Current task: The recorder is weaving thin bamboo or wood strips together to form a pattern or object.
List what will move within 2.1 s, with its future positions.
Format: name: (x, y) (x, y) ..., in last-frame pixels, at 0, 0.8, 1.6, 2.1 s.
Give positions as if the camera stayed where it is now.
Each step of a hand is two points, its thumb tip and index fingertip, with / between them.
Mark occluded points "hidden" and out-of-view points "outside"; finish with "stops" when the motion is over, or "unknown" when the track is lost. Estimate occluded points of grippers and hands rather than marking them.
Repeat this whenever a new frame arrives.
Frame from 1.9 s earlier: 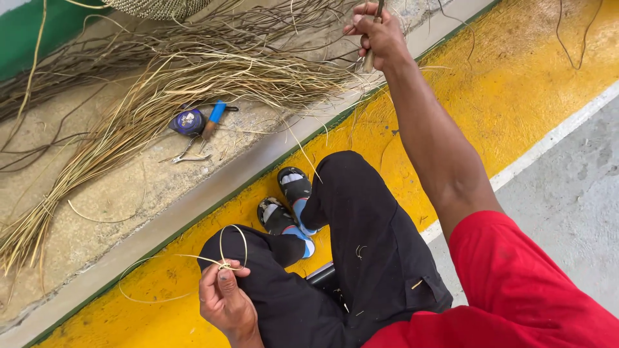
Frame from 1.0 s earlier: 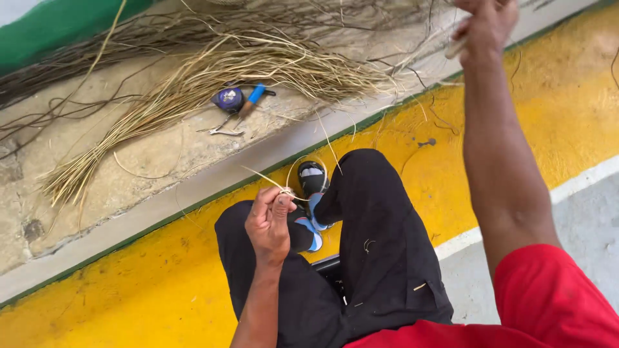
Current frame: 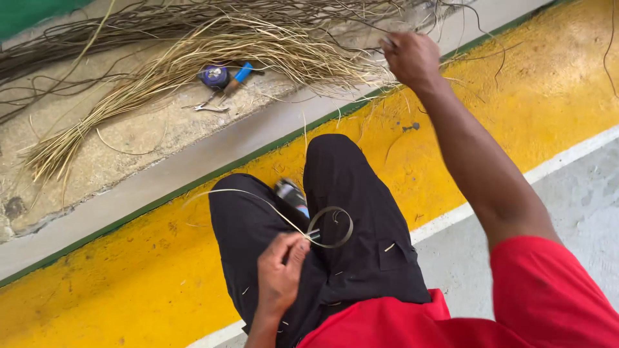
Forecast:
small knife with pale handle: (391, 44) hidden (370, 30) hidden
pale strip knotted into a loop: (307, 236) (309, 237) (312, 253) (301, 246)
left hand: (303, 240)/(303, 235) (309, 241)/(307, 237) (311, 258)/(308, 252) (295, 244)/(282, 237)
right hand: (385, 44)/(387, 41) (390, 44)/(387, 39) (378, 41)/(382, 35) (359, 82)/(357, 81)

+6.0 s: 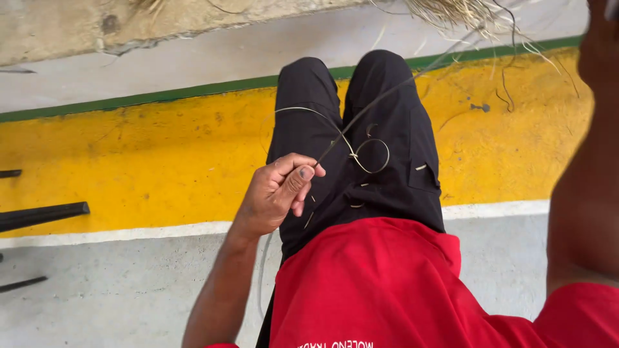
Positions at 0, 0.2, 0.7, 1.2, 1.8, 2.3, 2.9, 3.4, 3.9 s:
small knife with pale handle: hidden hidden hidden (357, 153) (494, 78) (363, 147) (381, 141) (454, 76) (372, 127)
long dark brown vine strand: (321, 159) (318, 151) (336, 148) (345, 160) (332, 164) (342, 148) (357, 139) (358, 162) (350, 127)
left hand: (311, 172)/(322, 179) (311, 162)/(319, 168) (337, 157)/(349, 162) (343, 166)/(351, 166) (332, 174)/(339, 171) (339, 159)/(338, 145) (345, 158)/(347, 141) (336, 194)/(334, 170) (348, 137)/(350, 133)

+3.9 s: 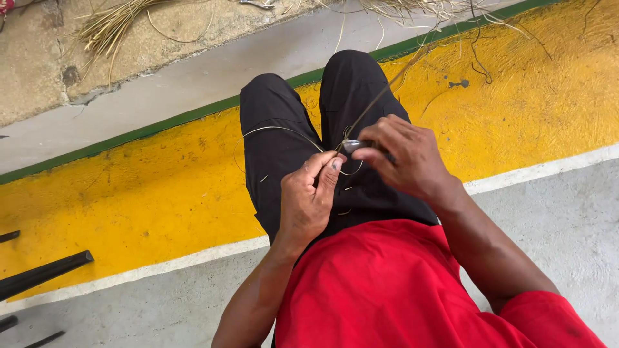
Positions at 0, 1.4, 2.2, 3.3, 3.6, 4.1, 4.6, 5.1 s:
small knife with pale handle: (362, 146) (351, 160) (377, 141) (398, 122) (481, 90) (496, 85) (439, 107) (381, 147)
long dark brown vine strand: (339, 149) (336, 161) (344, 161) (331, 148) (303, 145) (407, 108) (371, 161) (363, 146)
left hand: (338, 160)/(341, 154) (338, 171)/(345, 166) (336, 173)/(339, 161) (321, 169)/(324, 161) (268, 180)/(272, 175) (179, 263)/(185, 248) (364, 176)/(364, 167) (357, 153)/(358, 150)
right hand: (357, 150)/(369, 137) (345, 173)/(357, 153) (388, 143)/(400, 129) (369, 131)/(373, 106) (500, 68)/(500, 77) (499, 53)/(484, 68) (418, 93)/(417, 109) (373, 155)/(386, 140)

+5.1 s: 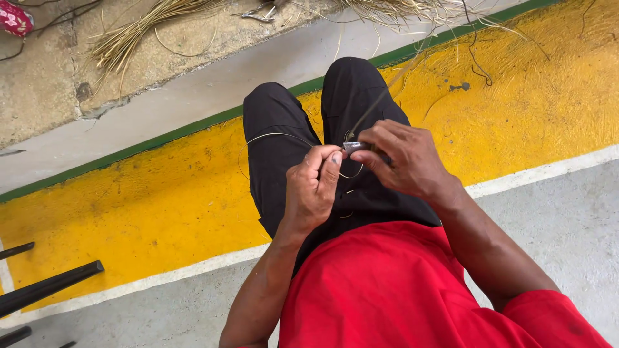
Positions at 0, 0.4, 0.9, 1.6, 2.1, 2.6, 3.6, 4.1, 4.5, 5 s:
small knife with pale handle: (362, 147) (361, 151) (453, 113) (364, 156) (440, 97) (356, 144) (383, 146) (363, 164) (493, 65) (346, 166)
long dark brown vine strand: (343, 147) (346, 155) (332, 161) (342, 166) (316, 168) (330, 168) (342, 162) (351, 169) (313, 185) (331, 167)
left hand: (338, 154)/(340, 151) (343, 161)/(348, 166) (325, 173)/(332, 174) (340, 175)/(340, 171) (312, 177)/(315, 173) (324, 179)/(334, 184) (347, 168)/(357, 173) (350, 178)/(352, 176) (320, 188)/(327, 185) (329, 178)/(328, 169)
right hand: (355, 155)/(366, 139) (352, 165)/(363, 147) (449, 99)/(452, 101) (353, 169)/(364, 151) (422, 109)/(430, 107) (355, 154)/(365, 139) (374, 155)/(377, 145) (357, 176)/(367, 160) (462, 92)/(462, 95) (340, 178)/(350, 162)

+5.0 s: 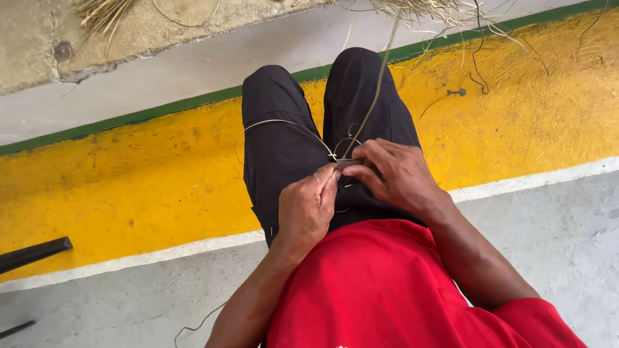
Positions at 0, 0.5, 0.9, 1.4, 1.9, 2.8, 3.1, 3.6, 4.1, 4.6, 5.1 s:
small knife with pale handle: (356, 163) (363, 168) (370, 167) (456, 107) (414, 127) (401, 149) (405, 162) (412, 166) (394, 152) (377, 165) (386, 163)
long dark brown vine strand: (340, 163) (345, 170) (350, 171) (346, 191) (360, 168) (372, 186) (370, 202) (380, 201) (359, 154) (350, 174) (359, 173)
left hand: (337, 174)/(336, 165) (343, 178)/(344, 170) (344, 183)/(345, 173) (336, 201)/(337, 196) (360, 179)/(362, 176) (361, 195)/(367, 189) (356, 205)/(365, 201) (366, 210)/(375, 209) (358, 160)/(367, 169) (360, 176)/(362, 183) (360, 179)/(365, 183)
right hand: (348, 175)/(360, 161) (352, 178)/(365, 163) (360, 174)/(374, 160) (422, 96)/(418, 92) (388, 119)/(377, 137) (395, 148)/(385, 177) (391, 172)/(392, 193) (388, 184)/(388, 193) (394, 152)/(391, 152) (372, 170)/(375, 149) (380, 168)/(382, 150)

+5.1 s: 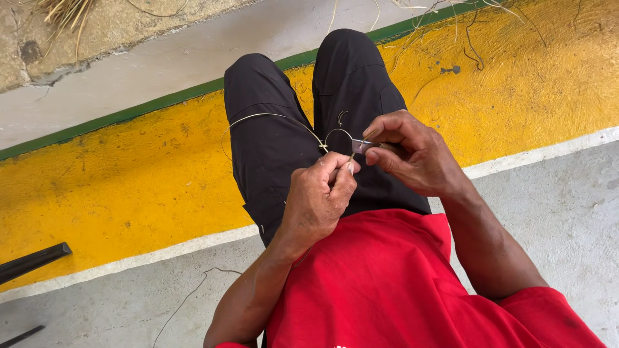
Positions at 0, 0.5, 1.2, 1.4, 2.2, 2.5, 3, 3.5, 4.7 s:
small knife with pale handle: (377, 148) (371, 157) (363, 170) (363, 168) (366, 158) (367, 155) (423, 96) (355, 148) hidden
long dark brown vine strand: (349, 160) (338, 167) (339, 173) (340, 172) (338, 167) (339, 166) (331, 169) (332, 171) (248, 147)
left hand: (351, 166)/(357, 170) (336, 177)/(345, 181) (341, 178)/(346, 179) (342, 179)/(347, 177) (337, 176)/(345, 175) (337, 176)/(346, 175) (331, 177)/(337, 179) (331, 177)/(338, 177) (250, 153)/(251, 169)
right hand: (372, 154)/(373, 135) (448, 104)/(457, 85) (358, 175)/(354, 146) (360, 174)/(356, 148) (360, 166)/(355, 145) (362, 164)/(356, 146) (414, 113)/(412, 93) (359, 153)/(355, 140) outside

